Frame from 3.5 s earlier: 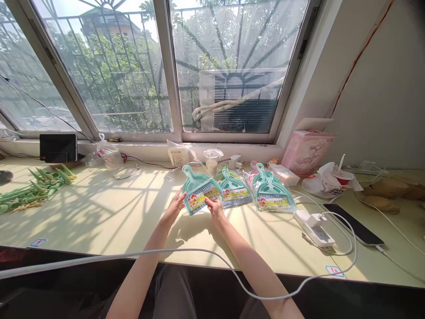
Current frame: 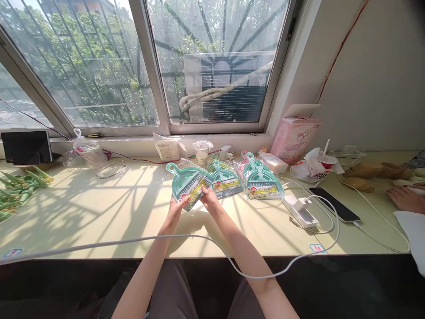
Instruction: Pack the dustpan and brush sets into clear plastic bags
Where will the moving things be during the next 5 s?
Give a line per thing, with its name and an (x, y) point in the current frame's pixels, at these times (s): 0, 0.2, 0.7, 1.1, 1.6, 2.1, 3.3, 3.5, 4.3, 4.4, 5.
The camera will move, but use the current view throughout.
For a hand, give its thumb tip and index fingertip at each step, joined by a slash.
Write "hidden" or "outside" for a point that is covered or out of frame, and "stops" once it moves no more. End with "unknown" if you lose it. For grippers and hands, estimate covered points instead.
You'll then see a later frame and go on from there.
mint green dustpan: (189, 183) (192, 181) (169, 200) (185, 182) (194, 174) (186, 174) (190, 186) (170, 200) (167, 208) (166, 208) (163, 213)
mint green hand brush: (190, 183) (192, 183) (174, 200) (185, 184) (194, 174) (187, 175) (190, 185) (170, 199) (167, 207) (166, 207) (163, 212)
yellow printed label card: (195, 193) (196, 192) (180, 209) (190, 193) (197, 183) (190, 182) (193, 192) (172, 208) (174, 214) (171, 214) (165, 222)
clear plastic bag: (191, 187) (194, 185) (174, 203) (187, 186) (195, 178) (188, 178) (191, 188) (171, 204) (169, 211) (168, 210) (164, 217)
left hand: (192, 196)/(187, 185) (191, 198)/(194, 191) unknown
right hand: (196, 181)/(199, 185) (201, 180)/(202, 182) (184, 193)/(186, 193) (197, 181)/(195, 182) (198, 179)/(199, 184) (198, 184)/(201, 188) (209, 178)/(211, 190) (188, 192)/(193, 203) (185, 197)/(190, 207) (183, 199)/(189, 206) (178, 214)/(180, 218)

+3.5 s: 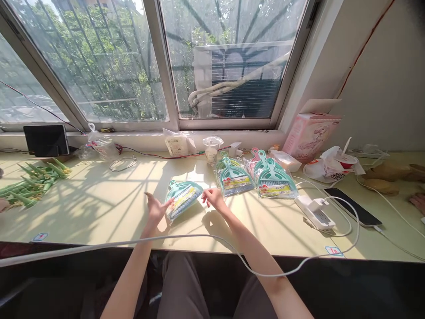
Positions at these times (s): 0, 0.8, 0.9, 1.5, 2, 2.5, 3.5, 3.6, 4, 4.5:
mint green dustpan: (181, 195) (178, 202) (177, 202) (175, 207) (173, 205) (170, 194) (229, 172) (230, 171) (233, 176) (233, 176)
mint green hand brush: (182, 194) (178, 201) (177, 201) (174, 206) (173, 205) (170, 194) (229, 172) (230, 171) (233, 176) (233, 176)
yellow printed label card: (184, 203) (185, 208) (182, 208) (176, 216) (173, 214) (173, 206) (232, 181) (232, 179) (236, 188) (236, 188)
clear plastic bag: (183, 198) (180, 205) (179, 205) (175, 211) (173, 210) (172, 198) (230, 175) (230, 173) (234, 180) (234, 180)
right hand: (199, 188)/(203, 199) (195, 192)/(200, 203) (194, 194)/(199, 201) (188, 209)/(190, 213) (186, 211)/(186, 215) (185, 201)/(183, 197) (245, 175)/(243, 171) (244, 173)/(244, 168) (250, 182)/(245, 179) (267, 185)/(264, 185)

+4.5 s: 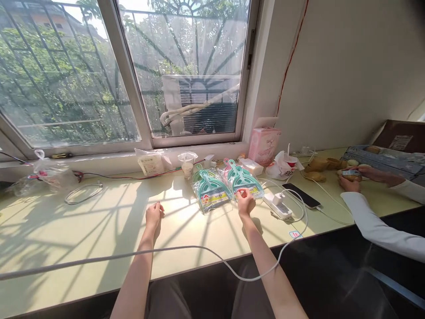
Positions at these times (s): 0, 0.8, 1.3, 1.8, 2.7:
mint green dustpan: (211, 188) (211, 187) (213, 188) (189, 180) hidden
mint green hand brush: (211, 188) (211, 187) (214, 189) (189, 182) hidden
yellow printed label card: (214, 198) (214, 198) (217, 200) (190, 195) (192, 196)
clear plastic bag: (212, 191) (212, 190) (214, 192) (189, 184) hidden
right hand: (239, 190)/(238, 190) (223, 184)/(223, 183) (229, 180)/(227, 181) (206, 175)/(203, 172) (204, 186)/(207, 188)

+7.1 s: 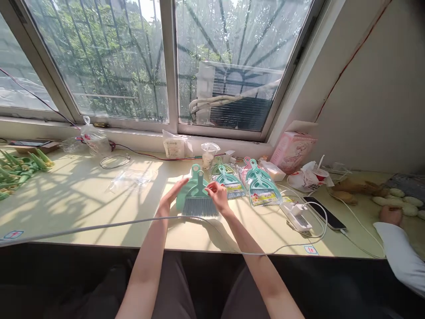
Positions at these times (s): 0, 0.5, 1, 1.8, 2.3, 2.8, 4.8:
mint green dustpan: (187, 198) (196, 194) (194, 195) (192, 187) (195, 189) (192, 189) (197, 183)
mint green hand brush: (199, 197) (196, 193) (195, 194) (192, 188) (194, 190) (192, 189) (198, 183)
yellow printed label card: hidden hidden hidden hidden (251, 172) (192, 195) (204, 189)
right hand: (204, 188)/(207, 190) (199, 182)/(199, 184) (200, 181)/(199, 182) (284, 202)/(280, 201) (244, 174)/(243, 174) (199, 191)/(200, 193) (201, 188)/(207, 189)

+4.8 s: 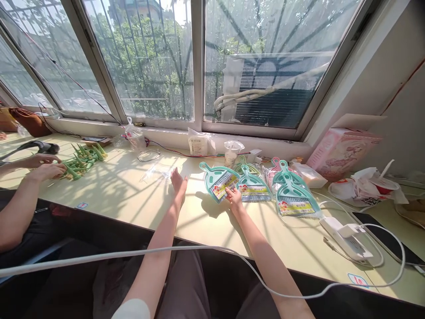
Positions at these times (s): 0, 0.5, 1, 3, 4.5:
mint green dustpan: (218, 180) (211, 185) (206, 190) (225, 174) (216, 179)
mint green hand brush: (220, 180) (212, 186) (208, 190) (225, 174) (216, 179)
yellow printed label card: (225, 186) (217, 190) (214, 193) (229, 183) (217, 188)
clear plastic bag: (161, 174) (175, 180) (183, 177) (225, 175) (216, 182)
left hand: (191, 174)/(182, 166) (180, 186)/(181, 184) (183, 183)/(189, 181) (215, 166)/(224, 167) (211, 190)/(209, 187)
right hand: (222, 185)/(228, 187) (215, 189)/(221, 189) (213, 193)/(217, 191) (226, 179)/(227, 180) (226, 184)/(225, 187)

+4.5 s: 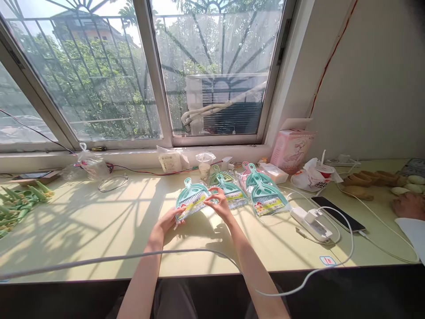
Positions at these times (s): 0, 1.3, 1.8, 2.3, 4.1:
mint green dustpan: (192, 197) (169, 193) (128, 208) stops
mint green hand brush: (192, 197) (169, 193) (128, 208) stops
yellow printed label card: (194, 206) (171, 202) (128, 216) stops
clear plastic bag: (193, 200) (170, 196) (128, 211) stops
mint dustpan and brush set: (230, 191) (230, 191) (230, 191) (229, 191) (204, 192)
clear plastic bag: (230, 194) (230, 194) (230, 194) (229, 193) (166, 190)
left hand: (189, 209)/(186, 207) (163, 204)/(157, 204) (123, 200)/(112, 200) (221, 199)/(216, 203) (157, 194)/(171, 190)
right hand: (204, 200)/(203, 203) (201, 198)/(199, 193) (224, 194)/(217, 192) (227, 209)/(228, 210) (211, 196)/(214, 198)

